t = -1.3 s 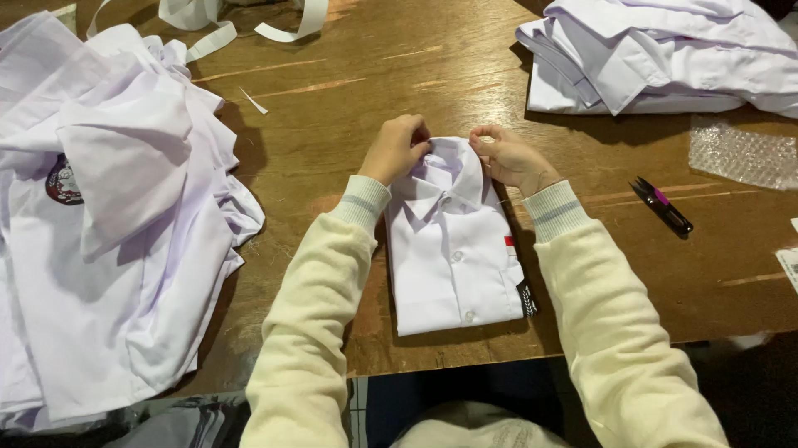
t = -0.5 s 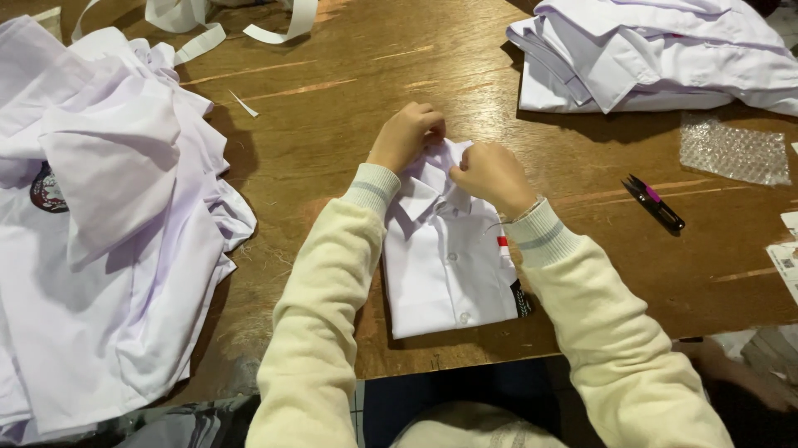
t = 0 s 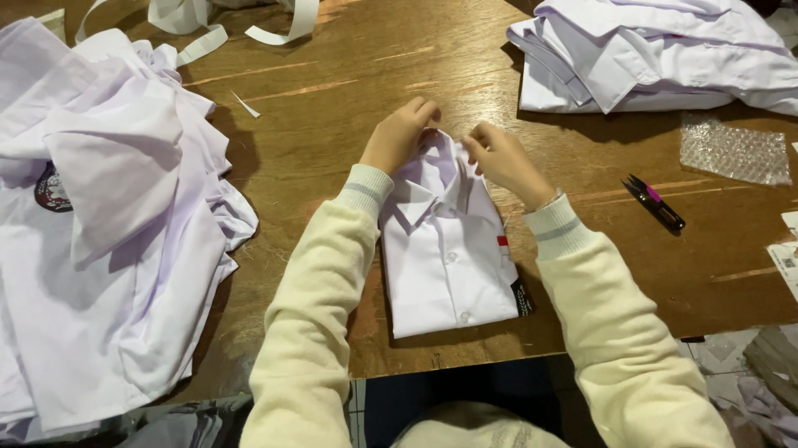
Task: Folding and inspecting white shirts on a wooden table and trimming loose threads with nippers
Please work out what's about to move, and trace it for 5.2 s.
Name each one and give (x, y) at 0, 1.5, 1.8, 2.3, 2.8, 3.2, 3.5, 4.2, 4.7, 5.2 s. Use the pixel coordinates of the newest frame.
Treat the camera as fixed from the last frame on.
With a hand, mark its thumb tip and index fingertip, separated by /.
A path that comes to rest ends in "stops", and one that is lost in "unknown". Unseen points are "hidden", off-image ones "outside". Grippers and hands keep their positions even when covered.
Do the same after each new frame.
left hand: (435, 134)/(437, 118) (389, 135)/(385, 129) (417, 158)/(406, 143) (412, 164)/(406, 143) (410, 151)/(407, 144) (411, 155)/(402, 141) (412, 161)/(402, 146) (403, 164)/(406, 150) (397, 149)/(399, 143) (409, 150)/(405, 142)
right hand: (461, 140)/(466, 148) (449, 135)/(455, 124) (437, 151)/(444, 135) (431, 146)/(429, 131) (433, 137)/(441, 135) (425, 143)/(424, 136) (420, 141)/(424, 139) (428, 155)/(428, 141) (428, 154)/(432, 144) (424, 139)/(428, 138)

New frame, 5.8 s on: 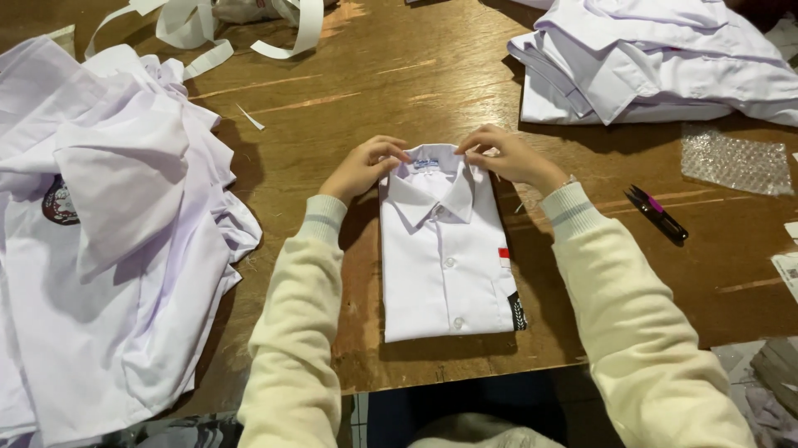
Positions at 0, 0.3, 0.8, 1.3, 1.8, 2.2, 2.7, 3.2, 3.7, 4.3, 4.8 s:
left hand: (398, 161)/(404, 158) (397, 153)/(403, 159) (408, 156)/(406, 150) (389, 138)/(394, 145) (408, 152)/(404, 153) (405, 149)/(401, 147) (393, 159)/(401, 142) (392, 156)/(400, 140) (394, 154)/(401, 142) (394, 158)/(401, 145) (385, 152)/(398, 144)
right hand: (465, 160)/(458, 151) (454, 173)/(452, 156) (424, 206)/(427, 201) (423, 197)/(427, 196) (458, 152)/(457, 141) (450, 160)/(448, 144) (418, 155)/(422, 143) (411, 148)/(415, 137) (412, 145)/(419, 140) (409, 147)/(414, 147) (454, 123)/(440, 112)

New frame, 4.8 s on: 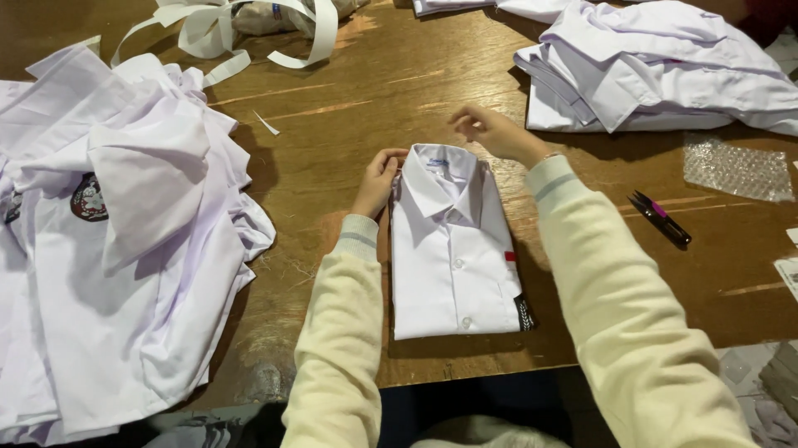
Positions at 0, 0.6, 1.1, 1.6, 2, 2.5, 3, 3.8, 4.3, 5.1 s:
folded white collared shirt: (454, 245) (451, 249) (453, 248) (450, 248) (449, 245) (449, 246) (450, 242) (446, 219) stops
left hand: (395, 158)/(407, 150) (412, 165)/(408, 153) (410, 152)/(402, 137) (470, 168)/(459, 171) (466, 169)/(453, 157) (403, 187)/(393, 183) (395, 180)/(393, 170) (392, 169)/(375, 158) (406, 285)/(380, 260) (395, 271)/(376, 252)
right hand: (462, 129)/(449, 119) (463, 177)/(464, 160) (473, 154)/(486, 130) (447, 279)/(454, 233) (452, 287)/(450, 236) (479, 173)/(478, 161) (482, 179)/(484, 169) (479, 152)/(482, 149) (476, 150)/(478, 146) (507, 264)/(516, 270)

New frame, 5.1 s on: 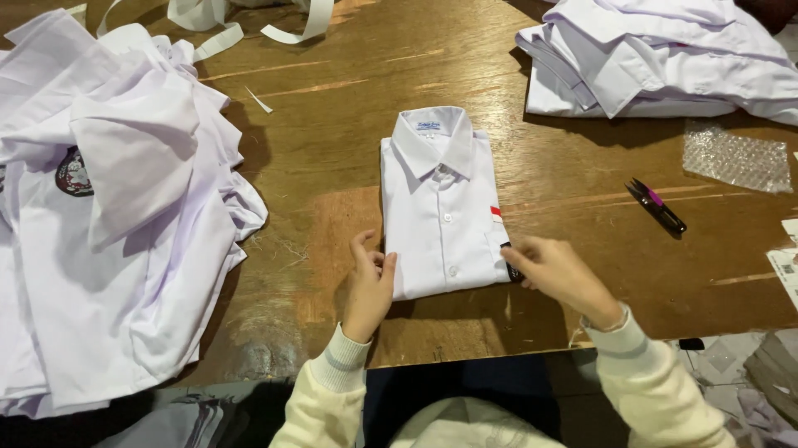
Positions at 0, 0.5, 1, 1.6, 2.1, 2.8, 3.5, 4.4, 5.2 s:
left hand: (390, 255)/(371, 235) (388, 249)/(368, 223) (442, 230)/(418, 197) (399, 187)/(400, 168) (406, 188)/(389, 157) (459, 158)/(443, 151) (454, 147)/(441, 152) (448, 177)/(437, 186) (440, 173)/(425, 172)
right hand: (503, 251)/(512, 257) (500, 259)/(516, 221) (442, 260)/(459, 217) (468, 164)/(471, 140) (446, 158)/(457, 130) (443, 228)/(448, 199) (443, 234)/(440, 200) (442, 233)/(441, 199) (446, 226)/(440, 197)

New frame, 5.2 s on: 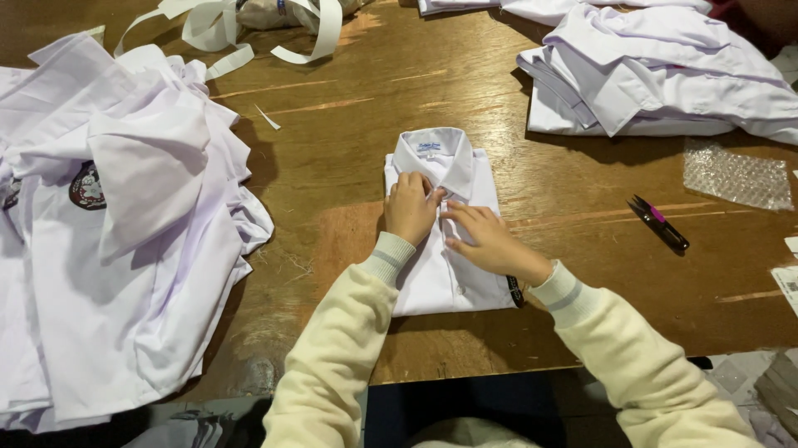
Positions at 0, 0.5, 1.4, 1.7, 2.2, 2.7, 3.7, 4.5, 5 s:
left hand: (441, 192)/(425, 190) (424, 187)/(401, 165) (451, 287)/(435, 242) (451, 292)/(435, 242) (448, 289)/(423, 239) (424, 255)/(419, 235) (441, 191)/(430, 195) (464, 175)/(449, 159) (467, 168)/(450, 150)
right hand: (446, 244)/(441, 215) (445, 191)/(465, 159) (446, 279)/(453, 237) (448, 284)/(454, 241) (446, 285)/(464, 233) (464, 267)/(469, 230) (436, 262)/(436, 228) stops

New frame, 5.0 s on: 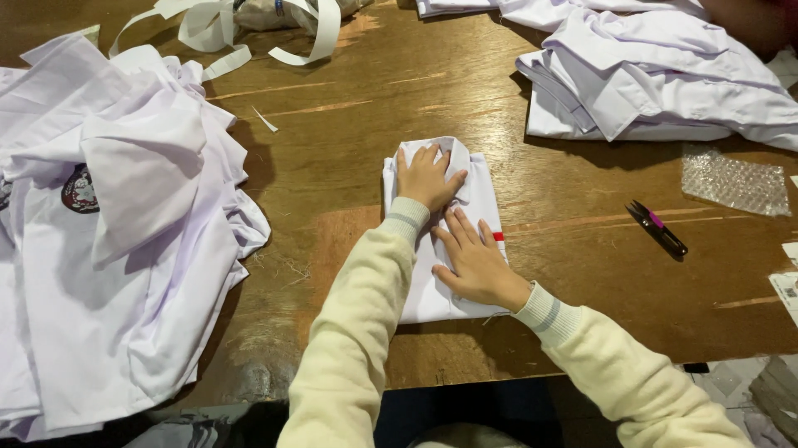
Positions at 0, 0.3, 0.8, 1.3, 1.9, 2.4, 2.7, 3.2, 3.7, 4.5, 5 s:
left hand: (466, 171)/(449, 153) (457, 165)/(449, 159) (458, 154)/(449, 135) (425, 202)/(411, 173) (426, 203)/(396, 173) (457, 284)/(444, 242) (399, 251)/(388, 224) (393, 170)/(384, 176) (381, 170)/(377, 174) (380, 162)/(372, 156) (390, 175)/(384, 175)
right hand: (434, 270)/(434, 231) (434, 271)/(432, 230) (436, 272)/(433, 232) (455, 222)/(461, 198) (463, 194)/(476, 174) (455, 279)/(462, 236) (482, 252)/(496, 214) (479, 162)/(485, 156) (482, 161)/(489, 161) (478, 159)/(483, 156) (477, 158)/(485, 151)

